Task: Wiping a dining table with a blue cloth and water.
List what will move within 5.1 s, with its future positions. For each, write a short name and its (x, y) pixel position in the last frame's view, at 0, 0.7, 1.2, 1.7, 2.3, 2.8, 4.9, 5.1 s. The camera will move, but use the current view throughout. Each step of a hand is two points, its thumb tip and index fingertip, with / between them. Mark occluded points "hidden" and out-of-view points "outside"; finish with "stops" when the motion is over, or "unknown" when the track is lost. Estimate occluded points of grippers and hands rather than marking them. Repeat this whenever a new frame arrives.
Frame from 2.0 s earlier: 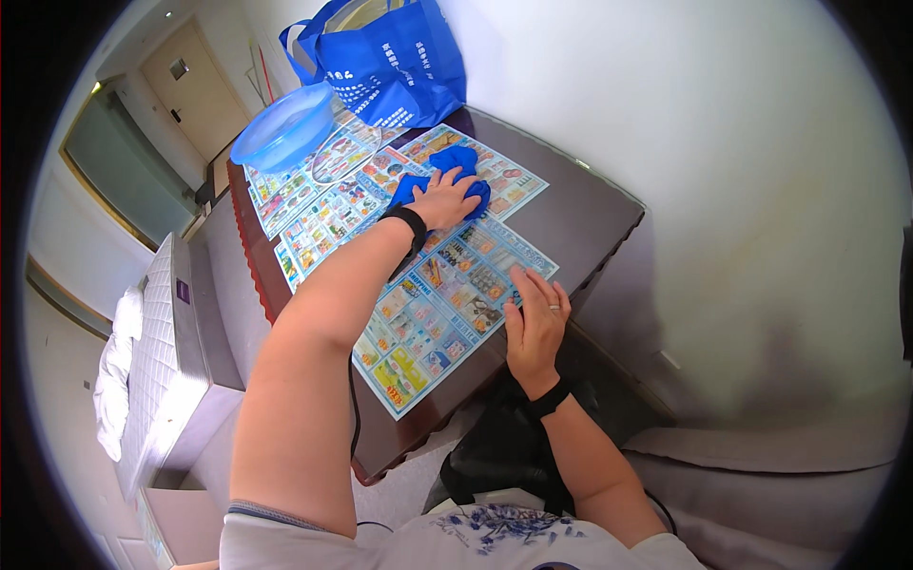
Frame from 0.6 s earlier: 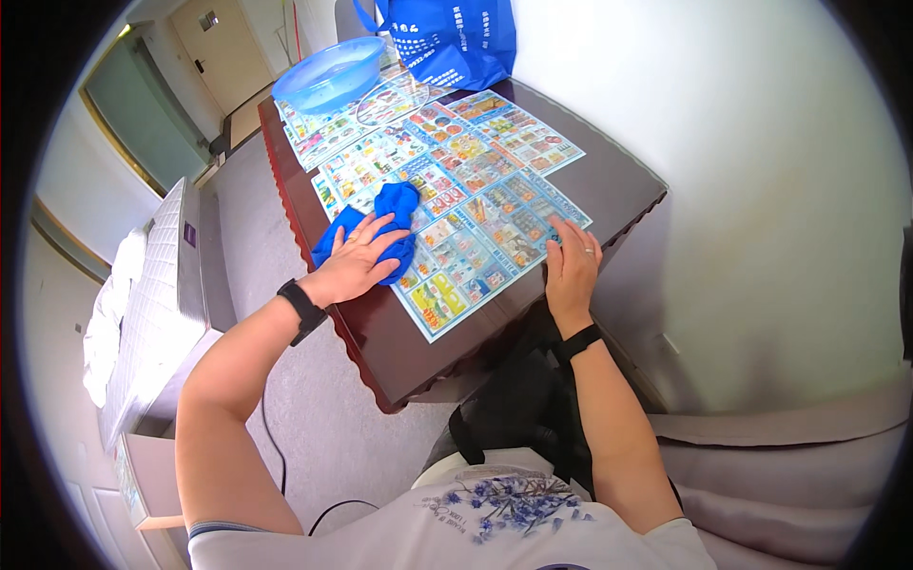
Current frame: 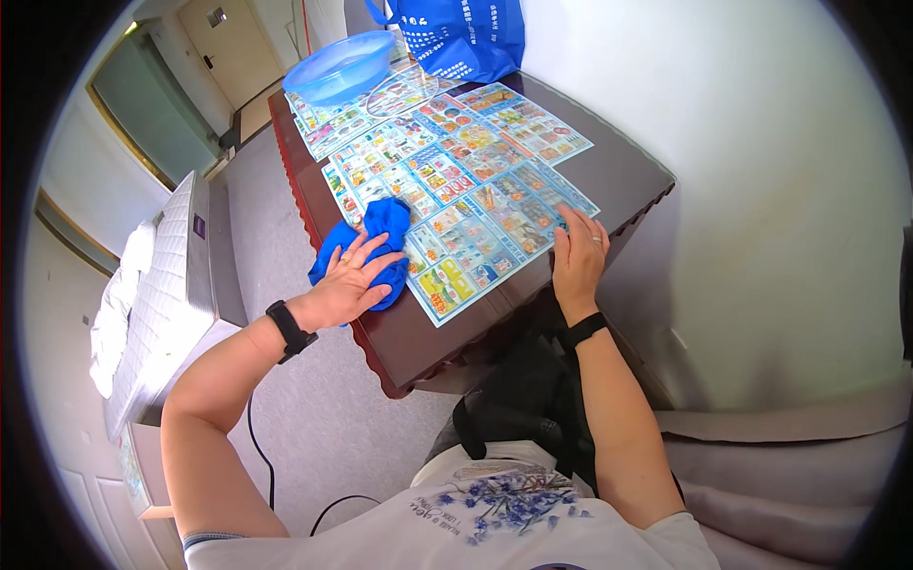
blue cloth: (365, 254) (505, 187) (554, 156) (553, 156) (435, 245) (402, 314) (618, 192) (635, 215)
left hand: (390, 292)/(405, 260) (526, 229)/(542, 203) (583, 187)/(590, 166) (579, 190)/(586, 168) (450, 292)/(471, 262) (414, 371)/(440, 338) (630, 229)/(620, 197) (628, 280)/(613, 242)
right hand: (565, 229)/(569, 208) (561, 232)/(570, 208) (558, 234)/(569, 208) (563, 232)/(582, 203) (566, 228)/(586, 199) (562, 229)/(580, 202) (616, 223)/(634, 187) (637, 232)/(652, 221)

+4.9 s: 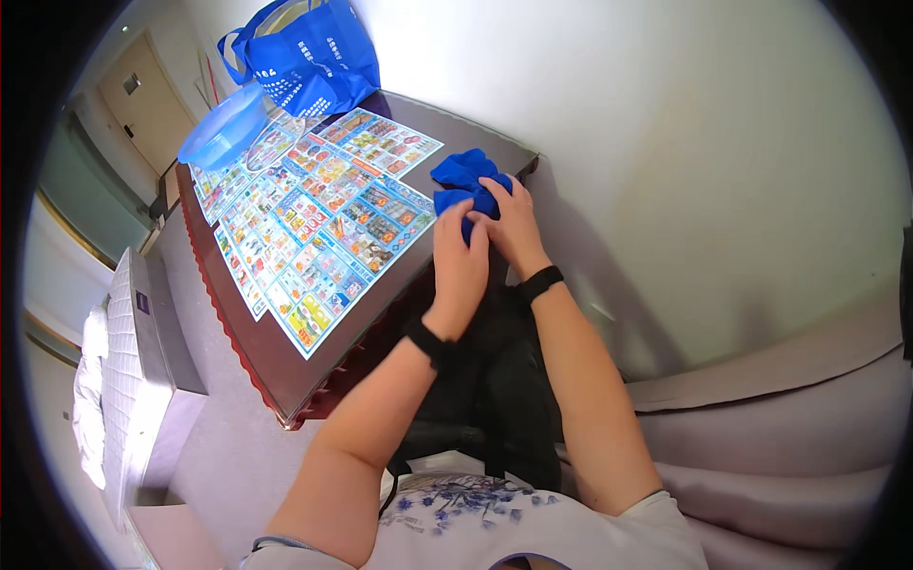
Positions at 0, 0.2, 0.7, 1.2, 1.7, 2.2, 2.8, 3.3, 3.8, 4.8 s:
blue cloth: (469, 185) (502, 203) (519, 169) (511, 229) (500, 212) (479, 219) (469, 257) (447, 288) (423, 312) (382, 348)
left hand: (485, 221)/(469, 190) (505, 271)/(482, 237) (524, 236)/(507, 215) (509, 265)/(493, 248) (499, 261)/(489, 244) (484, 276)/(466, 242) (477, 305)/(459, 272) (459, 328)/(439, 293) (435, 349)/(418, 311) (397, 392)/(375, 358)
right hand: (478, 217)/(490, 175) (507, 219)/(523, 204) (525, 171)/(540, 152) (518, 223)/(525, 216) (497, 228)/(509, 204) (485, 244)/(496, 217) (476, 272)/(483, 250) (457, 295)/(464, 277) (433, 318)/(436, 299) (388, 354)/(389, 333)

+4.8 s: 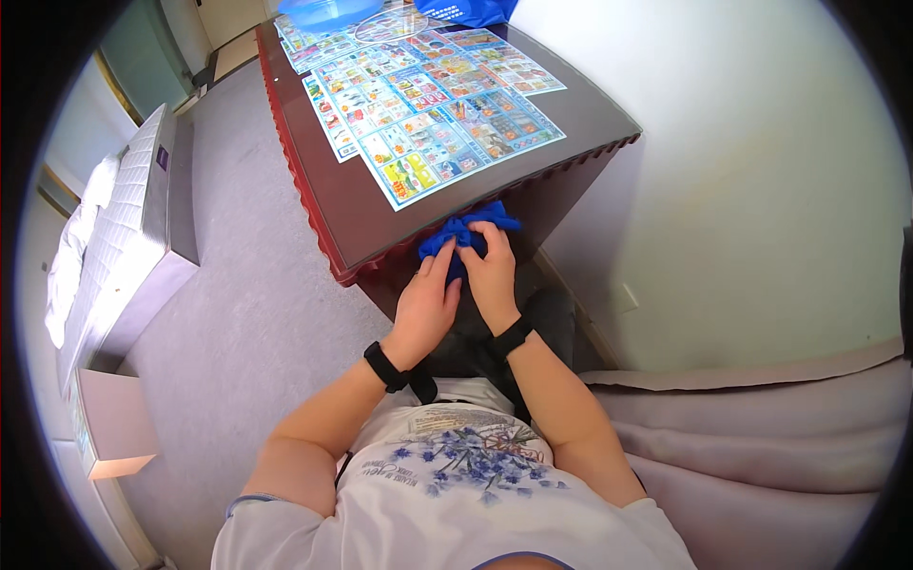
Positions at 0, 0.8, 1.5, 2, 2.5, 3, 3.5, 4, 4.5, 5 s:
blue cloth: (465, 232) (409, 260) (380, 293) (429, 259) (514, 212) (411, 281) (388, 303) (503, 235) (455, 258) (569, 173)
left hand: (464, 282)/(457, 240) (409, 301)/(397, 265) (380, 318)/(371, 294) (434, 294)/(423, 258) (520, 241)/(515, 205) (404, 313)/(407, 287) (401, 327)/(397, 307) (515, 261)/(507, 235) (458, 293)/(456, 258) (553, 212)/(553, 185)
right hand: (467, 241)/(476, 221) (415, 270)/(419, 248) (398, 302)/(390, 274) (440, 266)/(458, 232) (529, 213)/(534, 199) (416, 290)/(420, 271) (404, 311)/(397, 297) (514, 242)/(520, 228) (458, 262)/(453, 253) (558, 185)/(579, 163)

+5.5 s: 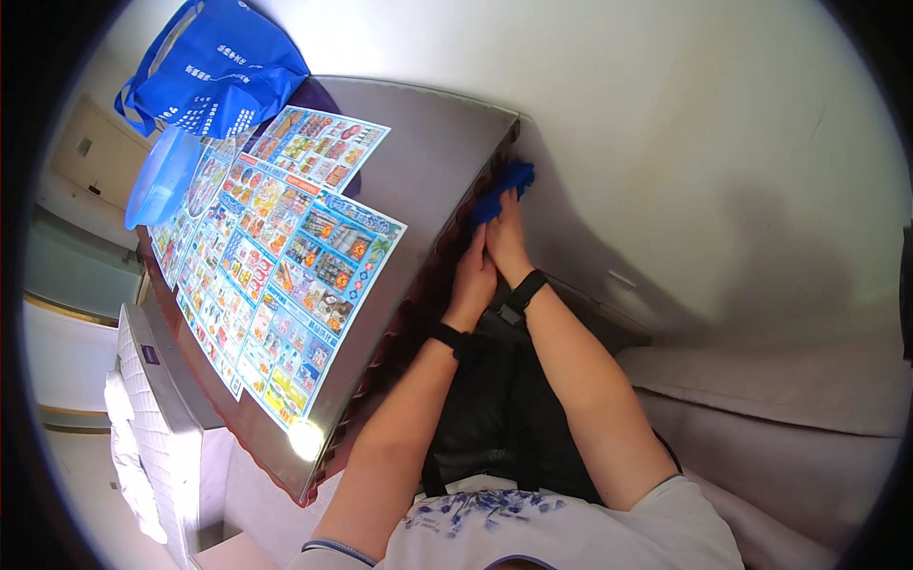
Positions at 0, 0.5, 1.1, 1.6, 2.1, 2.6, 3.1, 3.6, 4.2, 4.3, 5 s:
blue cloth: (501, 191) (432, 329) (487, 252) (491, 207) (494, 264) (474, 247) (379, 431) (232, 514) (258, 404) (260, 418) (299, 357)
left hand: (496, 249)/(487, 218) (435, 378)/(419, 347) (481, 297)/(472, 270) (486, 268)/(473, 241) (493, 291)/(485, 272) (477, 296)/(461, 267) (397, 453)/(380, 430) (295, 526)/(255, 525) (399, 476)/(405, 478) (443, 495)/(443, 489) (471, 496)/(481, 495)
right hand: (496, 212)/(507, 178) (427, 345)/(435, 316) (476, 269)/(483, 244) (481, 235)/(493, 200) (483, 273)/(488, 263) (469, 263)/(478, 236) (382, 423)/(376, 416) (266, 514)/(220, 498) (290, 428)/(266, 388) (295, 439)/(274, 406) (350, 397)/(308, 376)

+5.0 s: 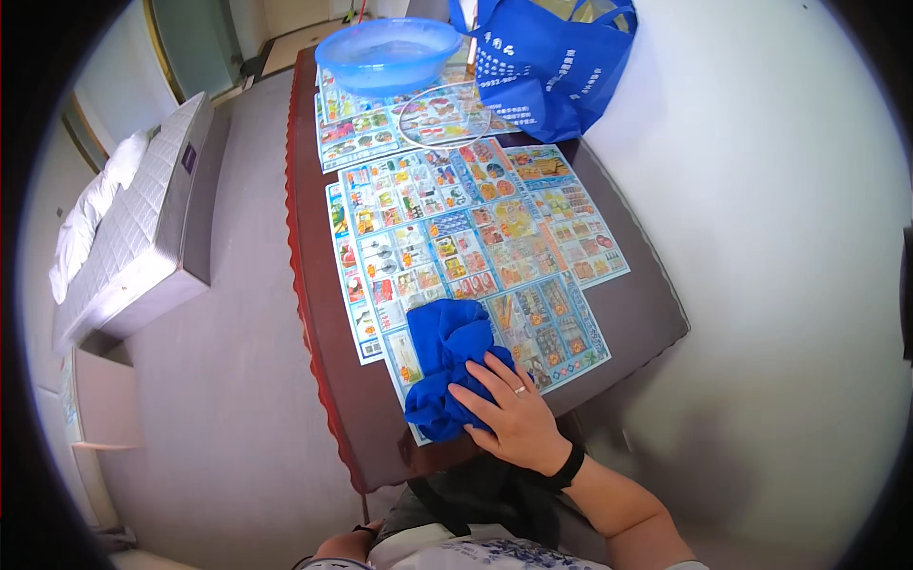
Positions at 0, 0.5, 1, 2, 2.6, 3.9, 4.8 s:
blue cloth: (452, 366) (456, 364) (414, 356) (342, 204) (341, 193) (339, 106) (423, 154)
left hand: (399, 515)/(405, 519) outside (272, 525)/(281, 529) (237, 367)/(242, 375) (313, 267)/(312, 274) (304, 94)/(312, 79) (357, 49)/(376, 71)
right hand: (476, 426)/(459, 391) (470, 425)/(467, 384) (397, 405)/(418, 352) (311, 245)/(336, 203) (312, 206)/(339, 193) (313, 125)/(338, 109) (395, 158)/(441, 161)

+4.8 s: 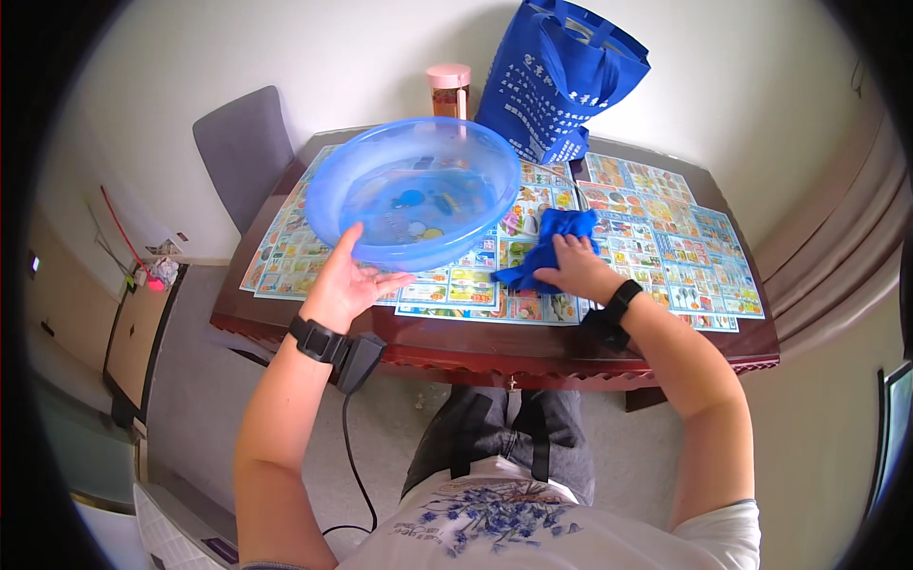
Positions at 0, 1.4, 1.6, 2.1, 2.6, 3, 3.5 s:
blue cloth: (552, 249) (389, 206) (389, 204) (401, 241) (459, 317) (572, 331) (595, 335)
blue plastic basin: (414, 194) (340, 150) stops
left hand: (367, 225)/(383, 238) (319, 175)/(328, 180) (328, 166)/(333, 180) (432, 277)/(426, 255) (487, 377)/(507, 334) (606, 377)/(632, 353) (621, 380)/(635, 363)
right hand: (540, 277)/(563, 239) (376, 236)/(392, 199) (376, 233)/(392, 199) (413, 304)/(404, 271) (560, 385)/(558, 345) (653, 408)/(654, 392) (653, 397)/(648, 387)

